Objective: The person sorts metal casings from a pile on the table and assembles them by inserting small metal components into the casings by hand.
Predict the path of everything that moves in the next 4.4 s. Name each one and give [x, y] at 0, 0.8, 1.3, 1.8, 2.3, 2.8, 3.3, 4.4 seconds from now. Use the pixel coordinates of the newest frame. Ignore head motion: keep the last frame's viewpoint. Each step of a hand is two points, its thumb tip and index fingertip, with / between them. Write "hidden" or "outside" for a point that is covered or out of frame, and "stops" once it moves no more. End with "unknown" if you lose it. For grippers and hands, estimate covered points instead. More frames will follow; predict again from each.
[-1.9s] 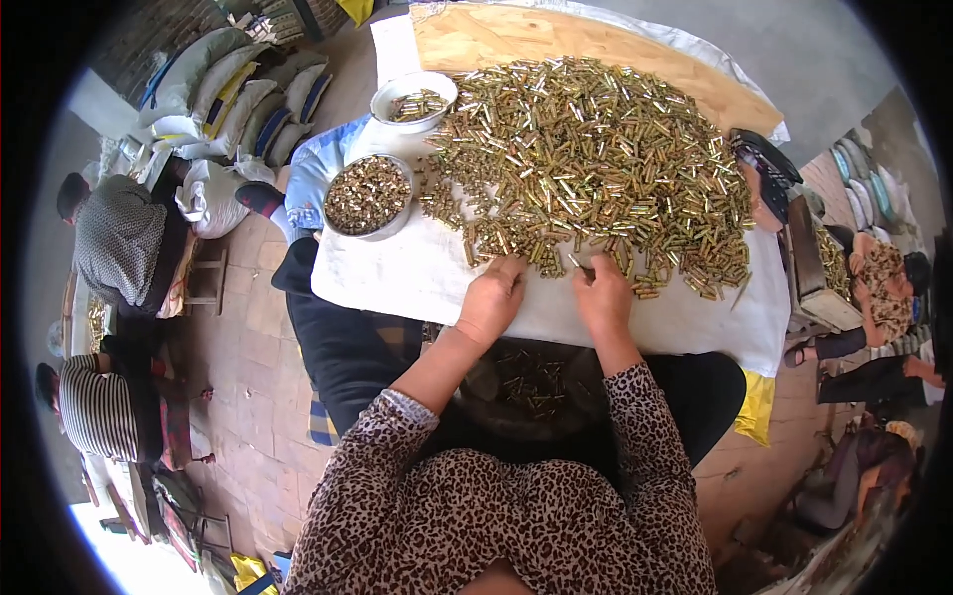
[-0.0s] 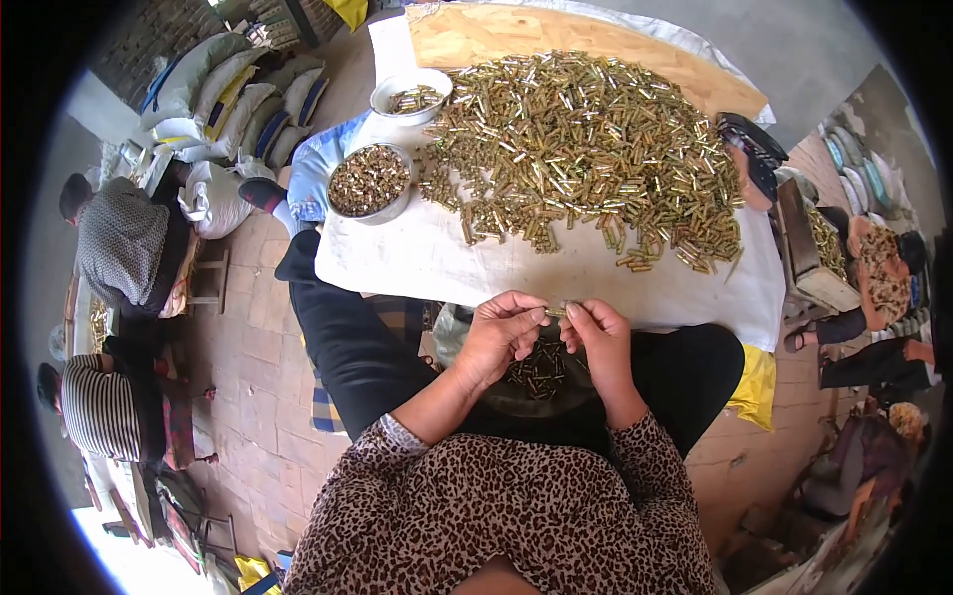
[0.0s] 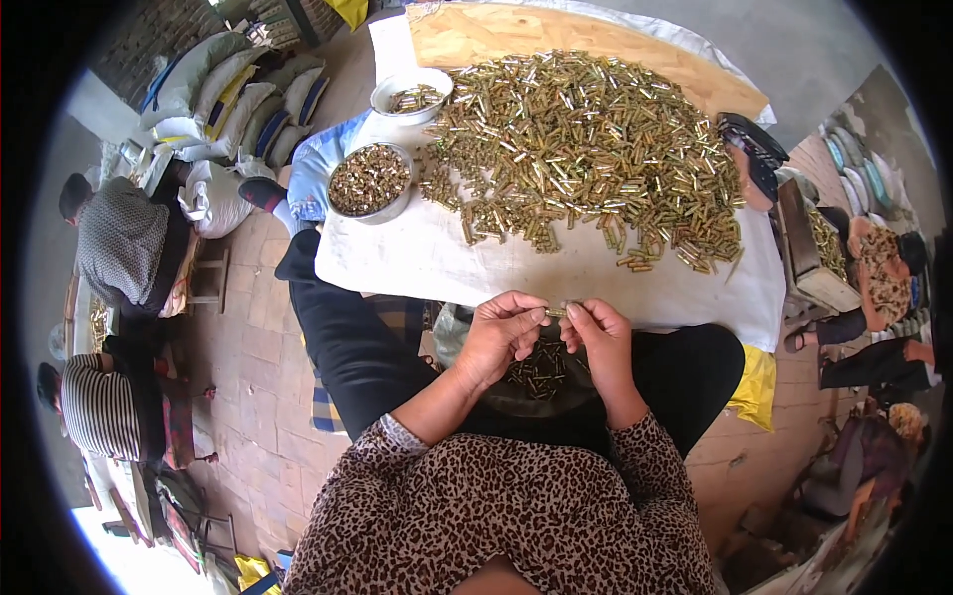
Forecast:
small flat metal tool: hidden [564, 315] [548, 291] [577, 253] [579, 266] hidden hidden hidden
brass casing: [555, 311] [550, 332] [542, 322] hidden hidden hidden hidden hidden
brass casing: hidden hidden hidden hidden [569, 276] [551, 288] [556, 301] hidden
left hand: [539, 311]/[542, 306] [541, 330]/[546, 322] [529, 308]/[534, 304] [542, 242]/[548, 236] [560, 286]/[559, 280] [547, 294]/[547, 284] [549, 306]/[552, 301] [540, 234]/[539, 228]
right hand: [575, 305]/[566, 313] [565, 320]/[560, 330] [553, 295]/[550, 305] [570, 258]/[578, 251] [587, 271]/[581, 270] [582, 284]/[575, 287] [567, 291]/[568, 303] [552, 260]/[561, 253]

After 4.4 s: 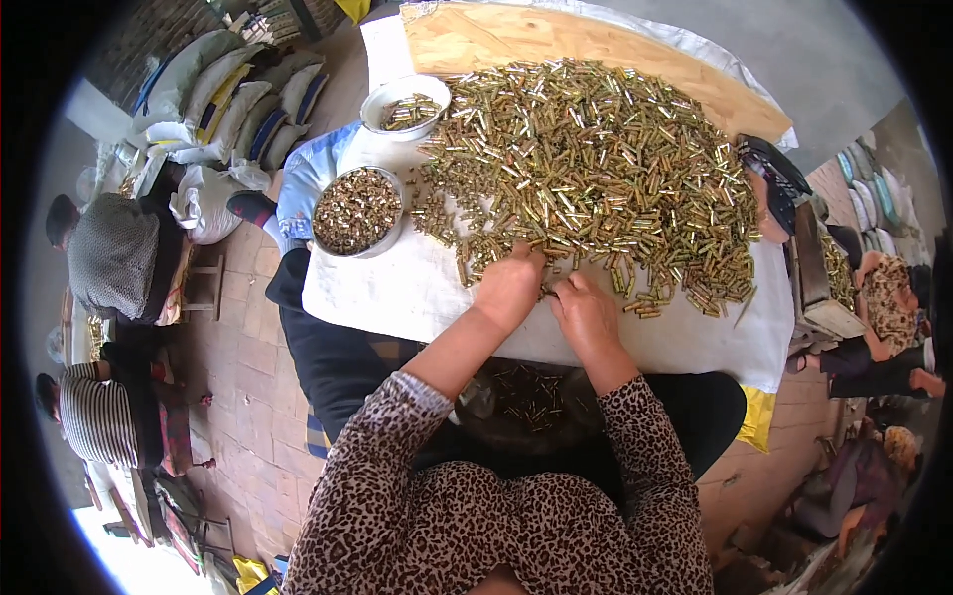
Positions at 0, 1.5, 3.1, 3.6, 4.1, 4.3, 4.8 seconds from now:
brass casing: hidden hidden hidden [528, 329] [543, 351] [545, 353] [535, 349]
left hand: [540, 271]/[540, 264] [550, 364]/[553, 358] [521, 271]/[519, 263] [521, 337]/[516, 328] [527, 354]/[527, 349] [537, 359]/[541, 354] [537, 357]/[540, 355]
right hand: [553, 300]/[563, 293] [564, 343]/[569, 359] [557, 298]/[570, 298] [549, 321]/[545, 325] [560, 339]/[557, 355] [558, 342]/[559, 357] [540, 345]/[559, 361]

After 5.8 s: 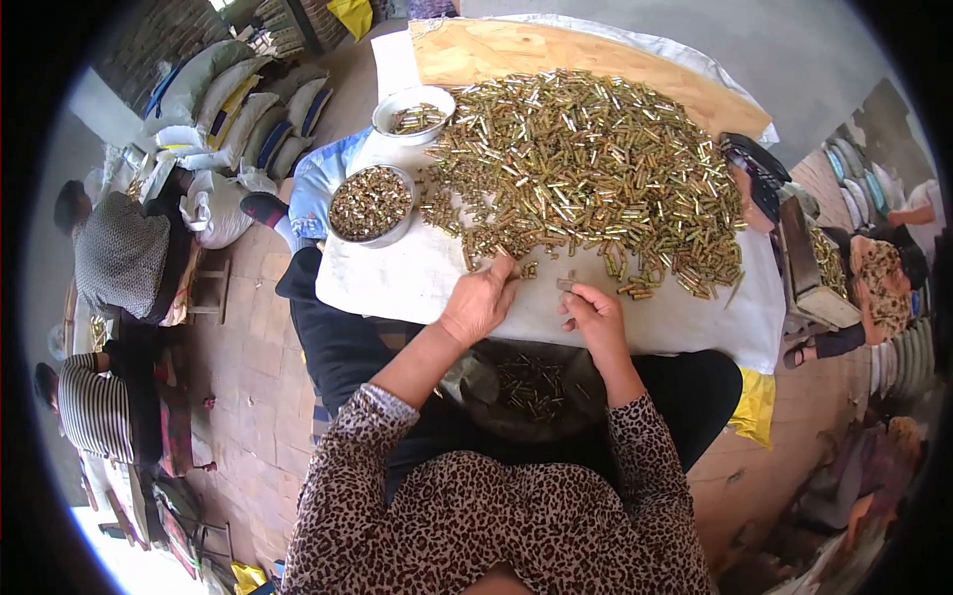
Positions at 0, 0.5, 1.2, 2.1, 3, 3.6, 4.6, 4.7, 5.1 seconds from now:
small flat metal tool: [566, 284] hidden hidden hidden [547, 267] hidden hidden hidden [528, 262]
brass casing: hidden hidden hidden hidden [493, 301] [542, 326] [527, 377] hidden hidden
left hand: [513, 281]/[512, 274] [549, 337]/[551, 328] [540, 336]/[545, 332] [498, 260]/[500, 252] [487, 304]/[490, 299] [535, 335]/[537, 329] [516, 324]/[513, 329] [484, 277]/[477, 274] [467, 265]/[457, 258]
right hand: [568, 296]/[563, 291] [570, 318]/[564, 325] [557, 325]/[568, 333] [532, 281]/[546, 274] [544, 271]/[552, 264] [555, 315]/[552, 328] [532, 283]/[545, 287] [535, 264]/[548, 266] [529, 272]/[539, 265]

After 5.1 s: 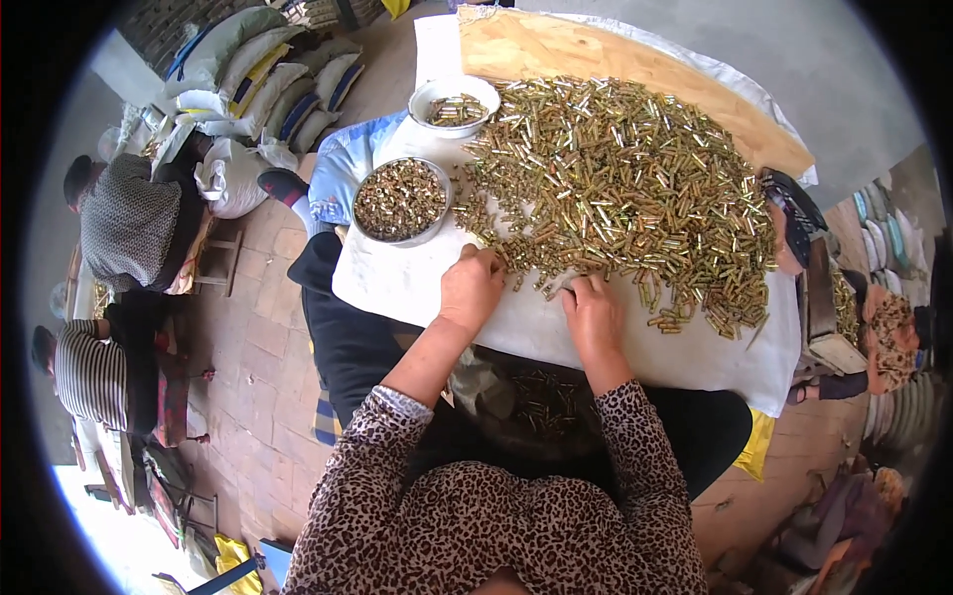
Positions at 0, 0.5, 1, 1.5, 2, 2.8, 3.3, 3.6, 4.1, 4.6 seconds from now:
small flat metal tool: [564, 281] [576, 325] [575, 331] [574, 335] [573, 340] [597, 306] hidden hidden hidden hidden
brass casing: hidden hidden hidden hidden hidden [543, 289] [587, 350] [587, 352] [574, 341] hidden
left hand: [501, 276]/[491, 266] [557, 349]/[556, 342] [565, 362]/[566, 361] [563, 360]/[565, 362] [563, 345]/[563, 349] [537, 292]/[529, 289] [579, 359]/[579, 354] [581, 357]/[583, 353] [572, 348]/[570, 350] [569, 280]/[566, 276]
right hand: [564, 292]/[576, 286] [582, 335]/[575, 334] [583, 347]/[586, 361] [575, 355]/[583, 364] [571, 348]/[575, 349] [593, 316]/[593, 309] [601, 341]/[594, 351] [595, 345]/[596, 357] [576, 343]/[584, 354] [585, 272]/[588, 265]

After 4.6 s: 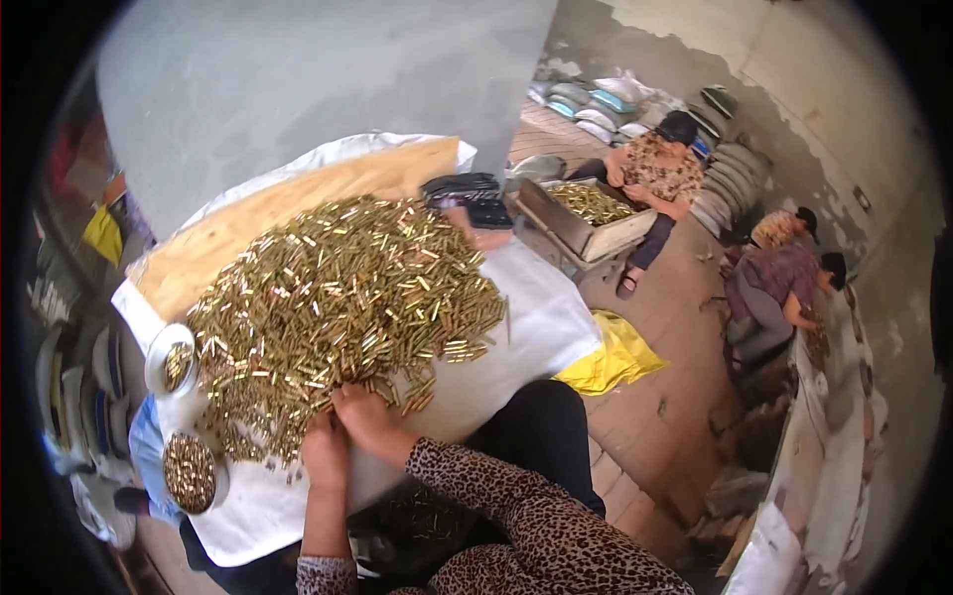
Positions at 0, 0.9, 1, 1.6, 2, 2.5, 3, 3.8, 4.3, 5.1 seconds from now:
brass casing: hidden [364, 418] [363, 417] [383, 415] [377, 431] [381, 433] [376, 443] hidden hidden hidden
left hand: [336, 423]/[332, 422] [347, 434]/[350, 434] [346, 434]/[351, 433] [364, 431]/[365, 425] [362, 440]/[363, 435] [365, 443]/[366, 439] [361, 448]/[362, 445] [345, 416]/[343, 411] [363, 428]/[363, 429] [365, 437]/[365, 435]
right hand: [343, 405]/[341, 398] [370, 416]/[371, 420] [369, 416]/[370, 420] [384, 405]/[399, 420] [381, 414]/[396, 432] [381, 418]/[394, 434] [375, 428]/[387, 445] [394, 402]/[391, 384] [386, 399]/[383, 394] [379, 411]/[390, 424]

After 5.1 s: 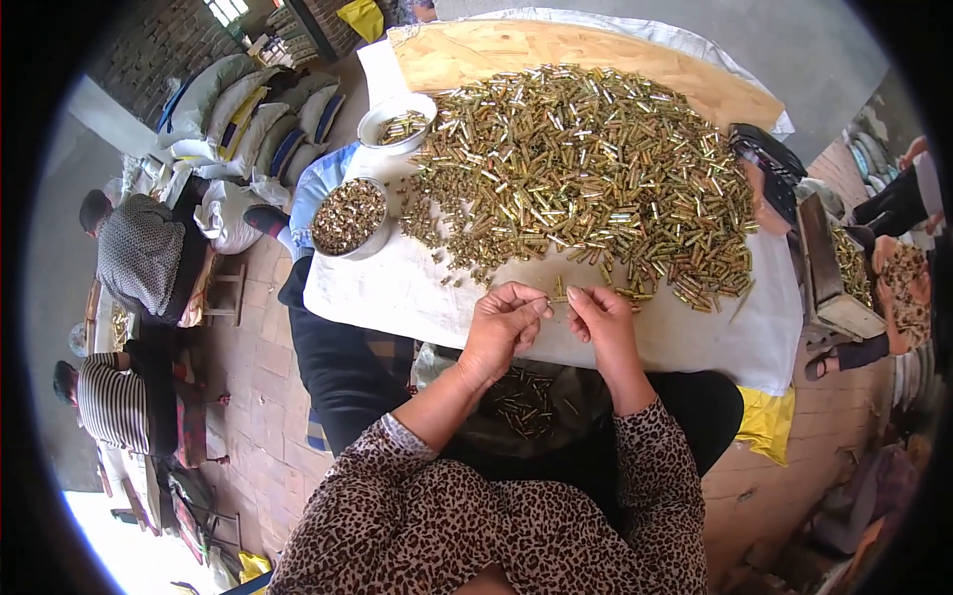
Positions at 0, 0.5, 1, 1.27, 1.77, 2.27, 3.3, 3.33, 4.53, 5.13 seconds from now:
brass casing: [560, 302] [559, 305] [540, 322] [545, 321] hidden hidden hidden hidden hidden hidden
brass casing: [560, 286] [560, 286] [560, 286] [560, 286] [560, 286] [567, 289] [549, 307] [548, 307] hidden hidden
left hand: [543, 301]/[544, 300] [545, 310]/[545, 308] [526, 321]/[530, 315] [528, 316]/[530, 314] [518, 321]/[524, 320] [497, 290]/[494, 285] [535, 308]/[536, 307] [535, 309]/[536, 308] [528, 324]/[530, 325] [491, 276]/[484, 272]
right hand: [573, 288]/[573, 307] [574, 289]/[576, 313] [548, 305]/[552, 325] [554, 302]/[554, 322] [545, 309]/[550, 320] [567, 293]/[577, 287] [562, 295]/[567, 311] [563, 294]/[567, 312] [582, 281]/[598, 278] [609, 276]/[623, 261]

